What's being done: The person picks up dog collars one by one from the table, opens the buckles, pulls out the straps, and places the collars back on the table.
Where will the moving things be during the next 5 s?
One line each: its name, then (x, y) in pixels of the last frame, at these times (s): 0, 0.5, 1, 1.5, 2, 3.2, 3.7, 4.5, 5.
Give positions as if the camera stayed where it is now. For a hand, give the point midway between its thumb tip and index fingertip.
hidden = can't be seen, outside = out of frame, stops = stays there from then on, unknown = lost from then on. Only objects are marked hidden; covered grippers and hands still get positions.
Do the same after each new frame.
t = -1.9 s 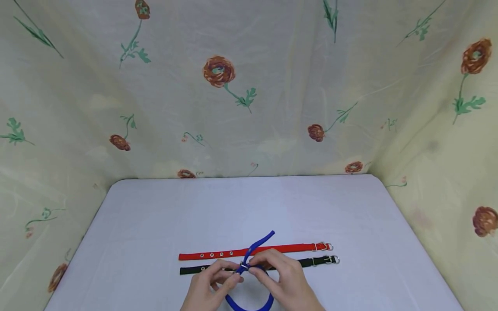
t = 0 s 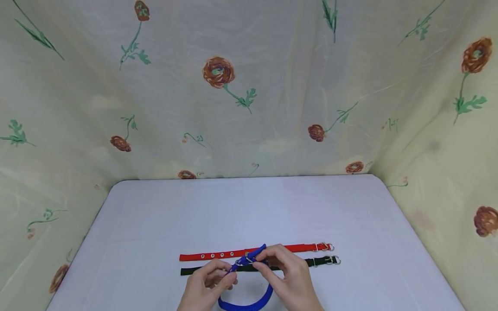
blue dog collar: (249, 308) (261, 309) (262, 308) (255, 309) (249, 306) (251, 306) (261, 290) (256, 281) (258, 253)
left hand: (247, 261) (251, 261) (249, 260) (249, 261) (248, 262) (251, 265) (241, 264) (208, 244) (191, 230)
right hand: (264, 254) (258, 259) (265, 254) (258, 260) (262, 257) (265, 250) (287, 237) (305, 235) (338, 215)

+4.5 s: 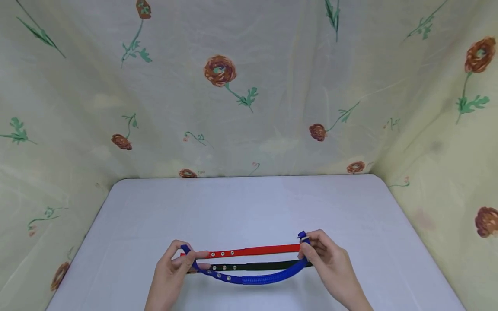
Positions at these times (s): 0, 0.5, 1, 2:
blue dog collar: (257, 280) (258, 253) (259, 237) (259, 235)
left hand: (208, 243) (191, 229) (192, 229) (206, 228)
right hand: (306, 235) (339, 215) (339, 209) (327, 218)

